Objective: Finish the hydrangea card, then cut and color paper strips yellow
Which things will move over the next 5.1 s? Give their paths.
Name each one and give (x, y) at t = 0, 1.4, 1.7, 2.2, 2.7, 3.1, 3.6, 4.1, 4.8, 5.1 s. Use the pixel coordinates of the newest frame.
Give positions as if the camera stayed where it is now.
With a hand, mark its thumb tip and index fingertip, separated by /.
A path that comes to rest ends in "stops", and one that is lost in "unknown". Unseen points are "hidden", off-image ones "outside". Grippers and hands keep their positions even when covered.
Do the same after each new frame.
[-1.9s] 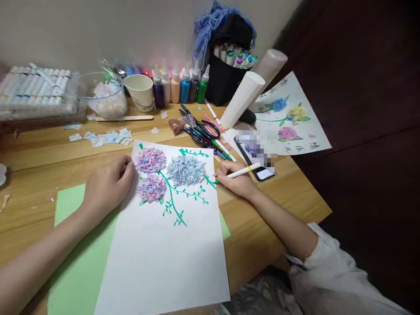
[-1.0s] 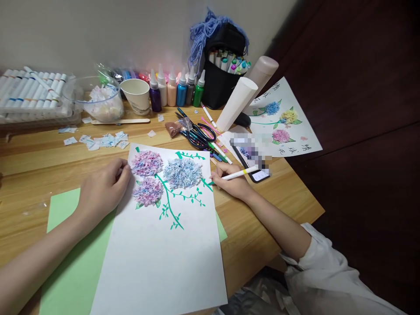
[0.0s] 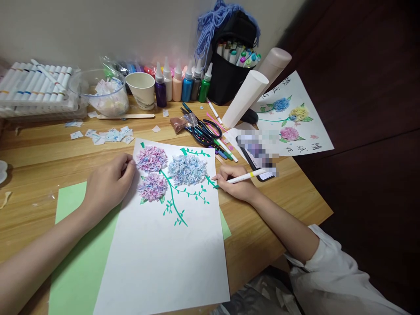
white marker with green tip: (241, 178) (242, 178) (243, 178) (244, 178) (244, 177) (244, 175) (242, 174) (241, 174) (281, 169) (293, 167)
left hand: (133, 164)/(133, 168) (133, 164)/(134, 166) (134, 163)/(134, 167) (134, 163)/(134, 167) (133, 164)/(133, 167) (134, 164)/(134, 167) (132, 164)/(133, 168) (130, 164)/(132, 168) (121, 161)/(126, 167) (114, 172)/(119, 175)
right hand: (213, 180)/(228, 186) (213, 180)/(230, 186) (212, 181)/(229, 187) (215, 179)/(230, 185) (214, 178)/(229, 185) (216, 177)/(231, 183) (216, 176)/(231, 183) (213, 178)/(229, 182) (274, 148)/(263, 152) (286, 146)/(271, 146)

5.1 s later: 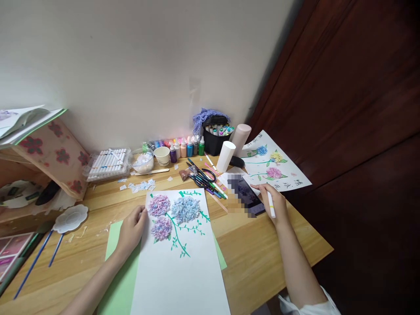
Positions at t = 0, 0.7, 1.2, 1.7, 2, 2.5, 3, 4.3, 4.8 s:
white marker with green tip: (270, 203) (252, 220) (212, 283) (199, 243) (172, 233) (170, 244) (188, 274) (198, 276) (196, 274)
white hydrangea card: (180, 251) (171, 244) (169, 251) (163, 244) (161, 247) (161, 247) (161, 247) (163, 242) (162, 243)
left hand: (147, 210)/(148, 213) (135, 215)/(134, 211) (132, 249)/(139, 241) (125, 246)/(133, 239) (139, 250)/(142, 253) (147, 258)/(153, 259) (163, 281)/(162, 296) unknown
right hand: (260, 187)/(253, 187) (236, 208)/(226, 206) (211, 294)/(194, 287) (186, 242)/(176, 239) (159, 234)/(160, 234) (155, 250)/(158, 250) (170, 281)/(169, 287) (194, 296)/(182, 280) (190, 303)/(178, 276)

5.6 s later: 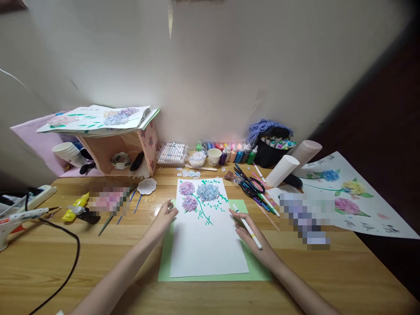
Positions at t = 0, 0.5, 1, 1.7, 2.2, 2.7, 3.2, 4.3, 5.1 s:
white marker with green tip: (248, 227) (242, 235) (237, 243) (235, 229) (232, 224) (226, 198) hidden (224, 195) (224, 195)
white hydrangea card: (205, 226) (202, 227) (195, 229) (193, 206) (199, 221) (201, 218) stops
left hand: (179, 207)/(175, 199) (173, 216)/(170, 206) (171, 221)/(169, 216) (166, 212)/(167, 209) (176, 222)/(177, 221) (166, 213)/(167, 210) (164, 212)/(167, 212) (169, 206)/(172, 206) (194, 186)/(194, 190)
right hand: (238, 229)/(233, 216) (232, 235)/(228, 222) (225, 240)/(220, 230) (221, 219)/(222, 221) (225, 227)/(226, 210) (230, 192)/(222, 193) (200, 188)/(197, 190) (217, 179)/(214, 179) (240, 199)/(239, 203)

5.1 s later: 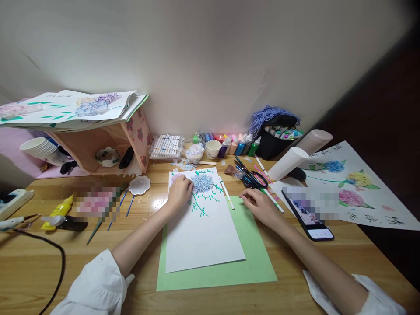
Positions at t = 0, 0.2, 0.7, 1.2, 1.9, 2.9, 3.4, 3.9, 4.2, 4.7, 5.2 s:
small black paint bottle: (72, 224) (72, 224) (72, 224) (72, 224) (72, 224) (125, 221) (202, 169) (235, 155) stops
yellow paint bottle: (58, 213) (58, 213) (58, 213) (58, 213) (58, 213) (58, 213) (62, 209) (128, 196) (198, 181) (230, 184) (236, 187)
left hand: (192, 183)/(192, 187) (191, 183)/(192, 188) (193, 182)/(192, 189) (171, 186)/(174, 185) (118, 220)/(119, 213) (118, 231)/(117, 222) (69, 211)/(53, 221) unknown
right hand: (243, 197)/(241, 200) (241, 198)/(240, 201) (230, 196)/(226, 199) (214, 180)/(207, 179) (212, 196)/(220, 205) (110, 239)/(110, 221) (200, 166)/(202, 162) (231, 150)/(236, 149) (229, 153)/(232, 150) (239, 165)/(226, 165) (242, 196)/(230, 178)

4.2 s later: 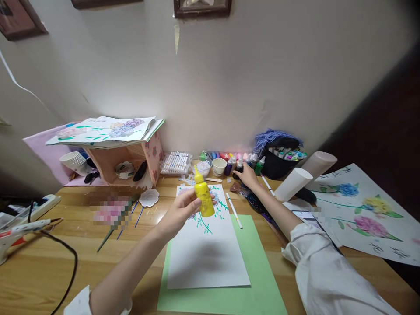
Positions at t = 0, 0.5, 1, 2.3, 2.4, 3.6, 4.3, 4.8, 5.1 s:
yellow paint bottle: (203, 194) (231, 199) (236, 201) (252, 169) stops
large green-handled brush: (115, 226) (115, 226) (115, 226) (115, 226) (115, 226) (122, 219) (127, 209) (194, 241) (186, 238)
left hand: (202, 199)/(209, 191) (230, 202)/(237, 199) (240, 210)/(230, 199) (186, 217)/(189, 218) (186, 217)/(189, 218) (124, 225)/(116, 228) (124, 221)/(129, 222) (160, 240)/(165, 240) (120, 217)/(107, 208)
right hand: (235, 171)/(238, 168) (240, 182)/(229, 181) (242, 210)/(232, 193) (249, 170)/(255, 165) (249, 170)/(255, 164) (199, 190)/(202, 187) (217, 195)/(216, 191) (183, 236)/(181, 237) (173, 237)/(168, 236)

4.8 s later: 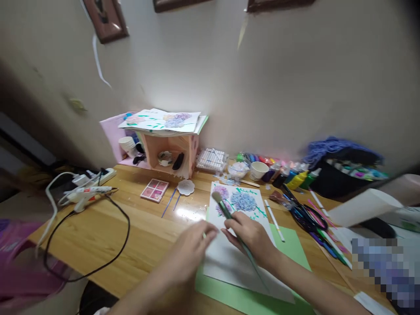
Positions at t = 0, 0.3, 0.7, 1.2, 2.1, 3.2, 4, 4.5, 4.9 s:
large green-handled brush: (238, 236) (229, 231) (208, 212) (236, 211) hidden (193, 207) stops
pink blush palette: (155, 190) (156, 189) (175, 196) (221, 207) (245, 218) hidden (222, 192) stops
left hand: (206, 225)/(208, 227) (161, 197)/(151, 186) (175, 196)/(175, 196) (223, 209)/(224, 213) (250, 240)/(247, 202) unknown
right hand: (227, 228)/(223, 228) (217, 226)/(212, 224) (191, 227)/(203, 209) (215, 229)/(233, 210) unknown

